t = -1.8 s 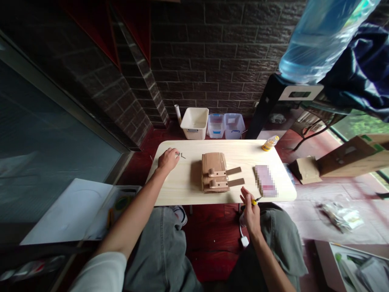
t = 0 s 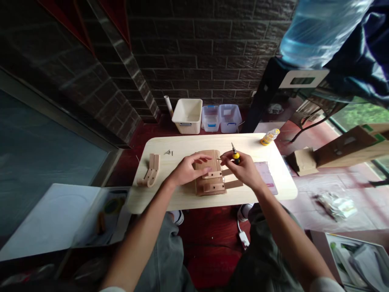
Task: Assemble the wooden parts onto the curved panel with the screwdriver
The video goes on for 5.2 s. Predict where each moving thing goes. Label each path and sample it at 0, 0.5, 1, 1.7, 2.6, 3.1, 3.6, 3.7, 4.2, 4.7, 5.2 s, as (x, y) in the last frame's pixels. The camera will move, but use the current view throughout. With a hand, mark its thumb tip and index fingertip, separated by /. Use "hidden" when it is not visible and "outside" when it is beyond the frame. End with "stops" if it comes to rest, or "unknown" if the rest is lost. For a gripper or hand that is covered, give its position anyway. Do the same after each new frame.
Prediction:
yellow and black screwdriver: (236, 156) (227, 155) (223, 161) (230, 157) (223, 163) (217, 168) stops
left hand: (213, 171)/(213, 162) (208, 179)/(210, 167) (212, 176)/(212, 170) (212, 175)/(212, 172) stops
right hand: (223, 160)/(221, 161) (221, 161)/(216, 159) (217, 166)/(217, 166) (223, 162)/(223, 163) (218, 168)/(218, 169) (215, 171)/(217, 175) (211, 172)/(216, 176) stops

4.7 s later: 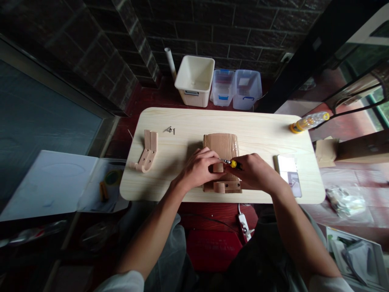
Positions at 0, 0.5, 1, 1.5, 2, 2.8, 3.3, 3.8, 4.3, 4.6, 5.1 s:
yellow and black screwdriver: (233, 164) (233, 163) (233, 163) (234, 163) (234, 162) (236, 162) (232, 162) (231, 162) (262, 150) (261, 174) (252, 173)
right hand: (226, 167)/(234, 174) (227, 166)/(234, 174) (226, 167)/(232, 173) (228, 167)/(233, 171) (229, 167)/(233, 169) (232, 166)/(237, 170) (229, 166)/(232, 171) (228, 167)/(230, 171) (261, 159)/(256, 155) (262, 181)/(258, 174) (236, 176)/(239, 174)

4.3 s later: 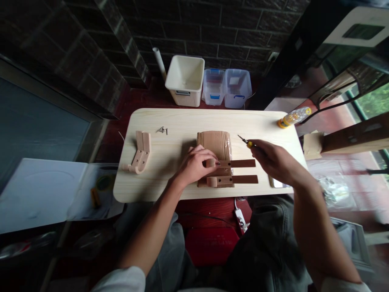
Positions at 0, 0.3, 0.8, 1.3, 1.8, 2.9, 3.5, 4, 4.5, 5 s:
yellow and black screwdriver: (250, 144) (249, 165) (241, 165) (234, 161) (230, 153) (228, 158) (225, 162) (225, 163) (225, 158) (226, 159)
right hand: (249, 152)/(245, 150) (250, 172)/(247, 166) (226, 168)/(230, 167) (219, 166)/(226, 165) (218, 162)/(219, 155) (232, 165)/(218, 157) (228, 172)/(219, 164) (227, 172)/(218, 162) (227, 167)/(215, 158) (228, 168)/(217, 158)

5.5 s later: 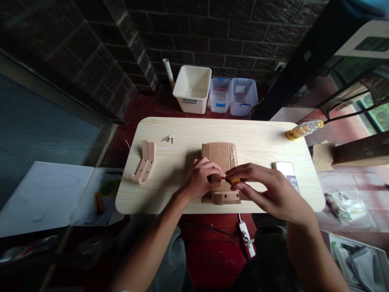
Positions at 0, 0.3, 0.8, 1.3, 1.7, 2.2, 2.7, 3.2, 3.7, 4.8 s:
right hand: (240, 190)/(228, 183) (242, 188)/(231, 179) (242, 187)/(233, 176) (242, 190)/(231, 182) (243, 189)/(232, 183) (244, 189)/(233, 180) (241, 190)/(227, 181) (239, 193)/(231, 184) (239, 194)/(233, 184) (240, 194)/(227, 181)

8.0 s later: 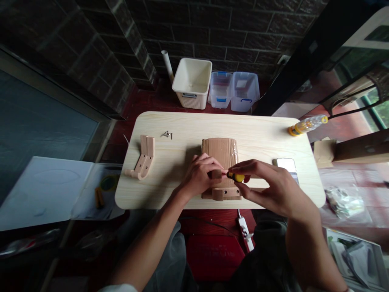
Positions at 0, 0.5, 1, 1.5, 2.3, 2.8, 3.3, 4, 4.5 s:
yellow and black screwdriver: (237, 177) (238, 175) (242, 176) (237, 178) hidden hidden (232, 181) (230, 178) (229, 178)
right hand: (241, 191)/(232, 180) (243, 185)/(228, 173) (240, 186)/(232, 172) (235, 179)/(241, 170) (234, 182)/(231, 177) (234, 178)/(231, 173) (235, 178)/(236, 177) (234, 175)/(236, 174) (234, 176)/(229, 174)

